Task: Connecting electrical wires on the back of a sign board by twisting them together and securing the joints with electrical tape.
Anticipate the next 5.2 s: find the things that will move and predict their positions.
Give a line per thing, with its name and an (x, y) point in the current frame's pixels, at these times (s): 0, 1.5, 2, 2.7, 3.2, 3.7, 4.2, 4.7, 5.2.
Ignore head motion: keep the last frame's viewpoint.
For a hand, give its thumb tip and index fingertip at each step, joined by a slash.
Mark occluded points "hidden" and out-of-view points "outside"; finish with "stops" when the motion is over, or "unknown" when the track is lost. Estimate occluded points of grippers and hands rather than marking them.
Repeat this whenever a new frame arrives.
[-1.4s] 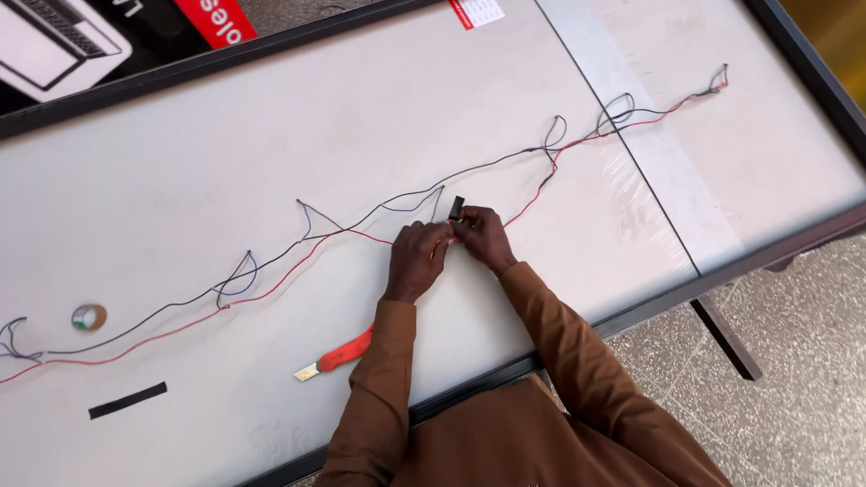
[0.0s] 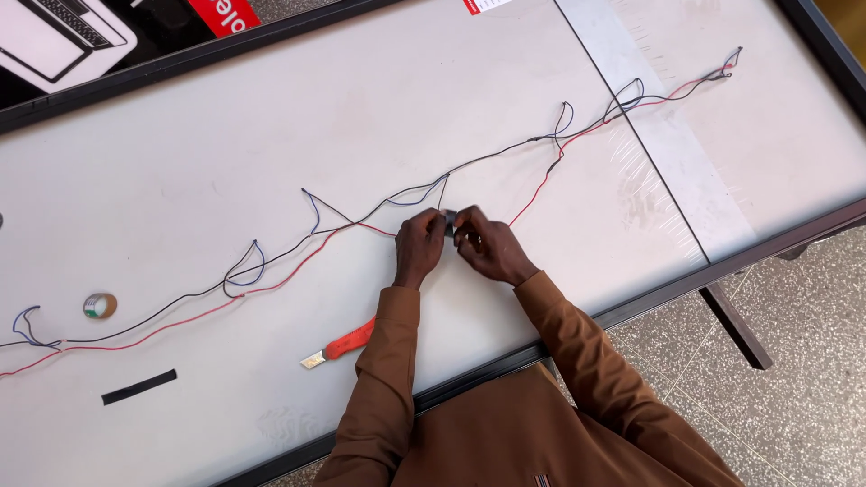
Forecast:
black electrical tape strip: (451, 222) (452, 234) (445, 240) (444, 233) (441, 230) (446, 232) (443, 226) (456, 220) (454, 235)
left hand: (440, 215)/(445, 231) (445, 223)/(441, 212) (434, 235)/(448, 223) (446, 226)/(451, 230) (433, 233)/(432, 193) (436, 227)/(444, 228) (436, 227)/(450, 225) (450, 231)/(454, 217) (450, 234)/(453, 231)
right hand: (459, 243)/(457, 226) (457, 245)/(455, 228) (460, 241)/(459, 249) (461, 241)/(457, 239) (450, 234)/(450, 233) (456, 248)/(453, 240) (447, 229)/(444, 226) (461, 214)/(462, 222) (460, 239)/(469, 206)

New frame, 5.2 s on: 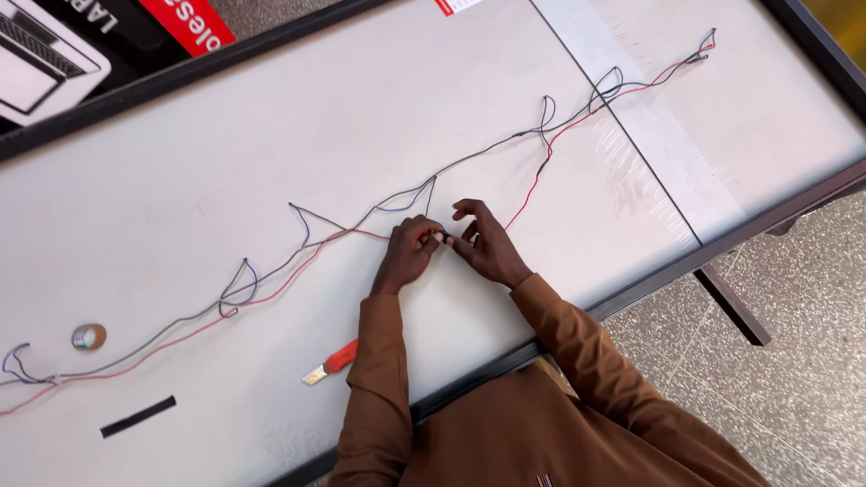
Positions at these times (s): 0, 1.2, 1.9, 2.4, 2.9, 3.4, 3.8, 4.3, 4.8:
right hand: (452, 240)/(458, 206) (451, 220)/(449, 229) (453, 236)/(447, 227) (448, 239)/(446, 232) (450, 242)/(452, 235) (454, 234)/(454, 236) (455, 230)/(456, 232) (461, 219)/(457, 227) (456, 219)/(451, 223)

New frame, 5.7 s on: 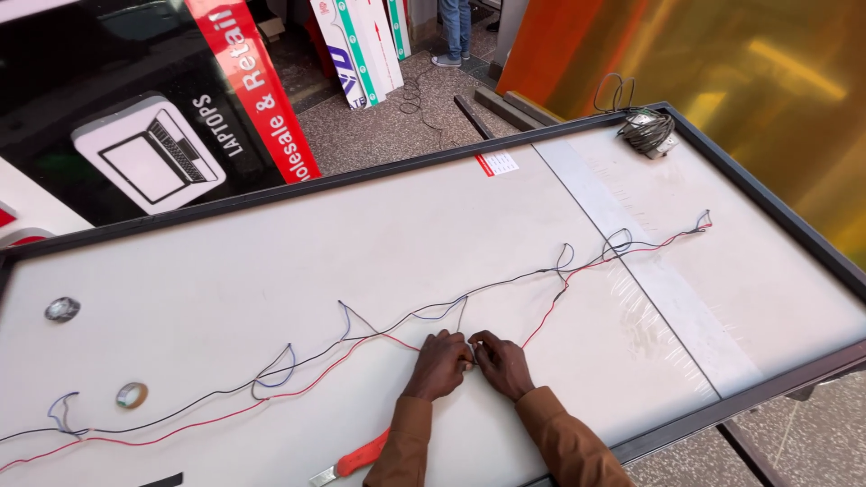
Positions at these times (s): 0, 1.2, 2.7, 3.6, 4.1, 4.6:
black electrical tape strip: (161, 482) (161, 482) outside outside (336, 476) (506, 412)
red and black wiring harness: (457, 346) (444, 350) (437, 340) stops
left hand: (460, 362)/(468, 370) (448, 371)/(445, 343) (175, 475)/(175, 476) outside (330, 461)/(339, 466) (491, 400)/(499, 410)
right hand: (477, 347)/(472, 344) (472, 345)/(464, 343) (280, 465)/(271, 463) outside/(229, 482) (336, 483)/(330, 457) (503, 408)/(494, 412)

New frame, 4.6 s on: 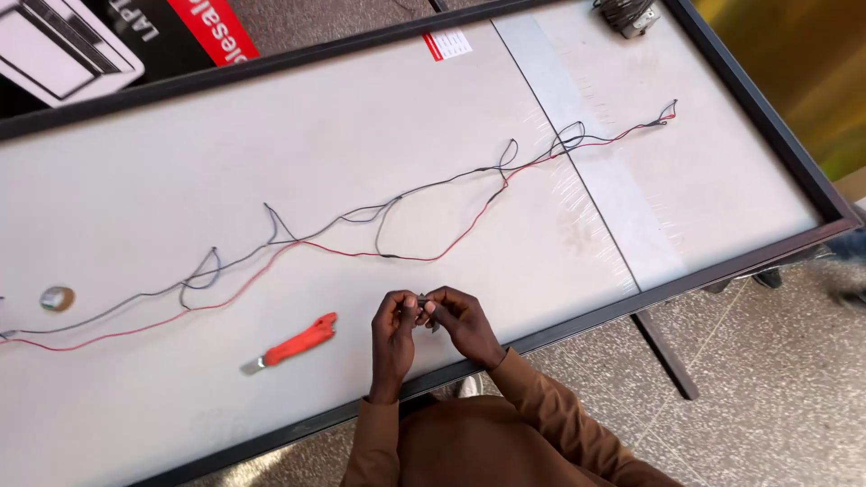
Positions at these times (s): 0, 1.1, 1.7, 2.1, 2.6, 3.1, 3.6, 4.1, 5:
black electrical tape strip: (422, 306) (347, 256) (353, 215) (378, 206) (397, 208) (371, 232) (357, 219) (359, 224) (352, 226)
red and black wiring harness: (374, 243) (337, 230) (350, 216) (368, 218) (370, 218) (364, 219) (361, 222) stops
left hand: (411, 295)/(422, 304) (347, 230)/(339, 215) (345, 217)/(345, 213) (368, 218)/(370, 213) (363, 223)/(365, 218) (355, 219)/(363, 216) (357, 221)/(347, 203) (364, 224)/(364, 207) (362, 219)/(364, 229)
right hand: (426, 302)/(418, 306) (356, 248)/(353, 252) (369, 210)/(364, 211) (389, 199)/(384, 199) (409, 195)/(405, 196) (380, 223)/(376, 226) (370, 218)/(366, 219) (370, 221)/(366, 220) (356, 222)/(355, 234)

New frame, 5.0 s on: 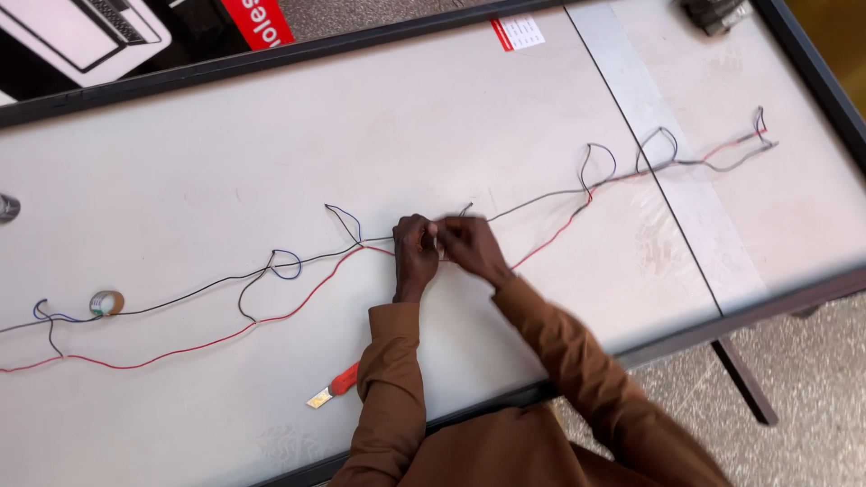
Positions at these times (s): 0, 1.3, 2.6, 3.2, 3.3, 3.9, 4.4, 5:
black electrical tape strip: (438, 237) (449, 209) (433, 243) (449, 206) (449, 205) (451, 210) (442, 217) (444, 222)
left hand: (432, 223)/(434, 235) (428, 235)/(442, 228) (420, 227)/(433, 224) (430, 232)/(445, 219) (429, 233)/(446, 221) (431, 240)/(447, 228) (422, 228)/(436, 223) (426, 225)/(441, 224)
right hand: (434, 230)/(431, 242) (457, 190)/(454, 187) (437, 235)/(425, 232) (456, 207)/(445, 204) (454, 202)/(446, 205) (450, 194)/(445, 207) (459, 229)/(435, 185) (464, 218)/(449, 203)

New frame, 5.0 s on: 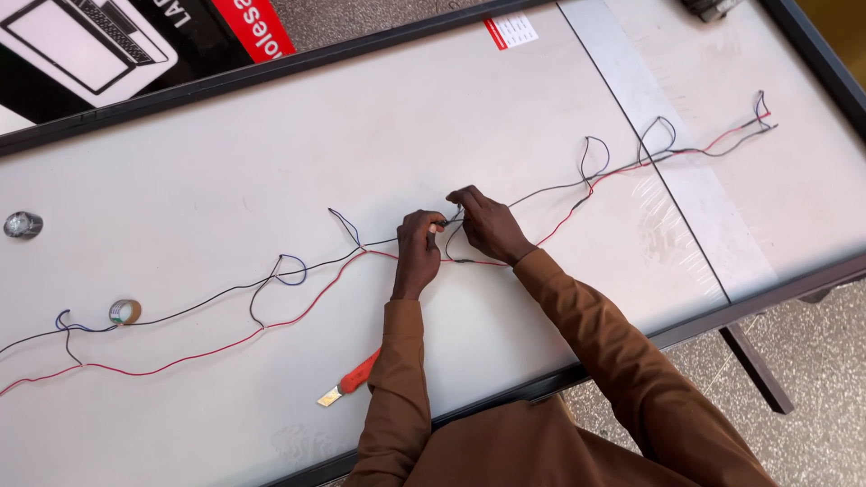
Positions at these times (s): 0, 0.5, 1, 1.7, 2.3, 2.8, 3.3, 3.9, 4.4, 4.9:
black electrical tape strip: (448, 222) (446, 242) (453, 208) (461, 214) (448, 227) (449, 204) (446, 225) (438, 228) (448, 212) (455, 235)
left hand: (431, 226)/(445, 224) (429, 225)/(443, 223) (432, 229)/(445, 224) (442, 240)/(456, 228) (432, 231)/(449, 226) (438, 232)/(451, 227) (434, 249)/(448, 233) (430, 227)/(445, 225) (444, 233)/(442, 211) (455, 247)/(450, 245)
right hand: (468, 218)/(452, 203) (466, 231)/(443, 201) (447, 197)/(443, 197) (463, 210)/(455, 209) (456, 222)/(441, 192) (451, 199)/(448, 202) (457, 227)/(454, 179) (445, 235)/(444, 232) (446, 189)/(450, 204) (463, 223)/(449, 202)

